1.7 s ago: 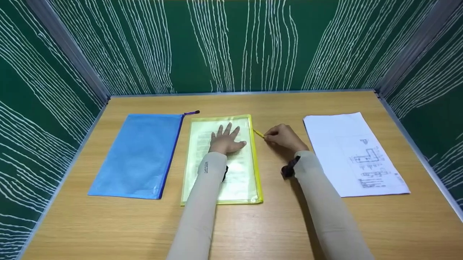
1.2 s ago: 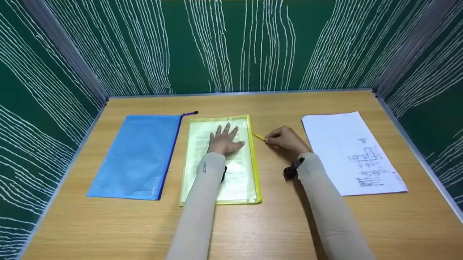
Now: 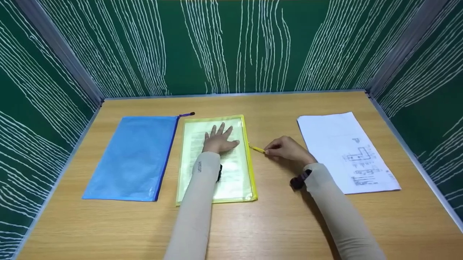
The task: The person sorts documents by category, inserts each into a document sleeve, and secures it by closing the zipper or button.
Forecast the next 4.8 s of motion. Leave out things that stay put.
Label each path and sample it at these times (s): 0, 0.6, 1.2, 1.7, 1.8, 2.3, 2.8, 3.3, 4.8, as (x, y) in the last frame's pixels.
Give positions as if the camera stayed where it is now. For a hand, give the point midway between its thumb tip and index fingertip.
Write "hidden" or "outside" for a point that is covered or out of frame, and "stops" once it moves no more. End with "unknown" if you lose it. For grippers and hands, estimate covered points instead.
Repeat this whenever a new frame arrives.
right hand: (274, 151) (275, 158) (280, 164) (283, 173) (283, 174) (285, 179) (288, 186) (292, 196) (287, 178)

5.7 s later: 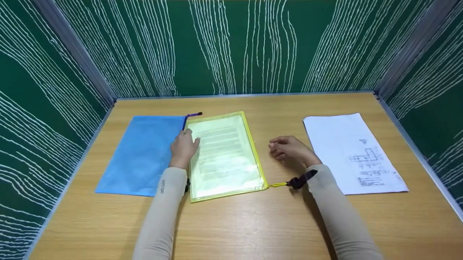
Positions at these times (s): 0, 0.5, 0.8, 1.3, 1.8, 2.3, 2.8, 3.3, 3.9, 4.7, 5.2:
yellow zipper document sleeve: (223, 154) (223, 154) (223, 154) (225, 155) (229, 154) (240, 152) (254, 150) (265, 151) (271, 152) stops
left hand: (205, 134) (196, 140) (199, 142) (202, 150) (205, 146) (216, 142) (229, 139) (240, 139) (248, 143) (244, 147) (244, 148)
right hand: (279, 143) (271, 141) (266, 142) (263, 143) (267, 143) (278, 142) (294, 141) (306, 141) (312, 144) stops

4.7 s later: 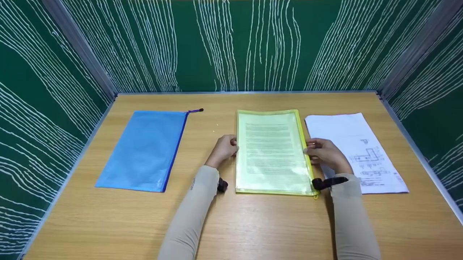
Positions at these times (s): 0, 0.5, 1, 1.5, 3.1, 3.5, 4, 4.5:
white paper with technical drawing: (354, 152) (354, 152) (354, 152) (354, 152) (352, 153) (347, 156) (345, 154) (344, 150)
left hand: (244, 145) (244, 145) (241, 138) (216, 133) (185, 143) stops
right hand: (313, 145) (313, 145) (318, 137) (338, 130) (376, 149) (374, 153) (380, 147) (390, 141)

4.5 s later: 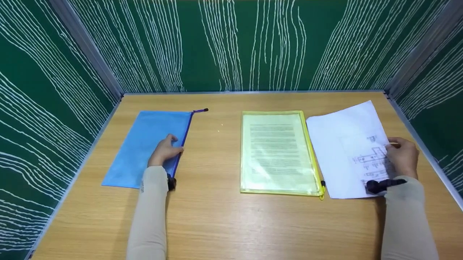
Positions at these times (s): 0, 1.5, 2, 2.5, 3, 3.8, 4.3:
blue zipper document sleeve: (152, 149) (153, 151) (166, 154) (181, 152) (191, 152) (197, 152) (196, 153)
white paper with technical drawing: (350, 150) hidden (332, 134) (319, 137) (304, 139) (277, 144) (267, 144)
left hand: (190, 143) (192, 143) (205, 141) (216, 139) (224, 139) stops

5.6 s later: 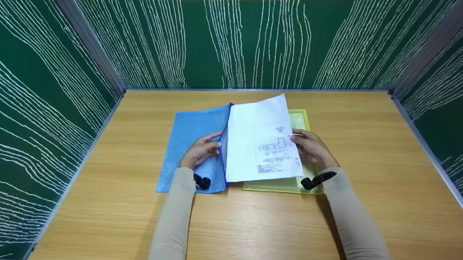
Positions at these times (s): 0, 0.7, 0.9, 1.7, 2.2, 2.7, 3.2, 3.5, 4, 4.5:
white paper with technical drawing: (261, 140) (255, 143) (253, 144) (252, 142) (249, 144) (246, 145) (244, 145) (242, 145) stops
right hand: (298, 133) (291, 133) (289, 135) (285, 135) (278, 137) (272, 139) (267, 140) (264, 140) (262, 141) (257, 142)

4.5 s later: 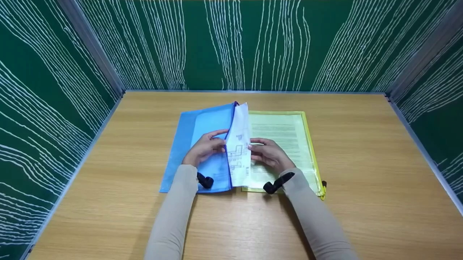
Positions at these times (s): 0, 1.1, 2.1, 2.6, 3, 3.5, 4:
white paper with technical drawing: (238, 147) (234, 147) (231, 146) (230, 145) (229, 147) (229, 152) hidden
right hand: (257, 143) (248, 144) (240, 146) (239, 147) (242, 147) (250, 142) (259, 133)

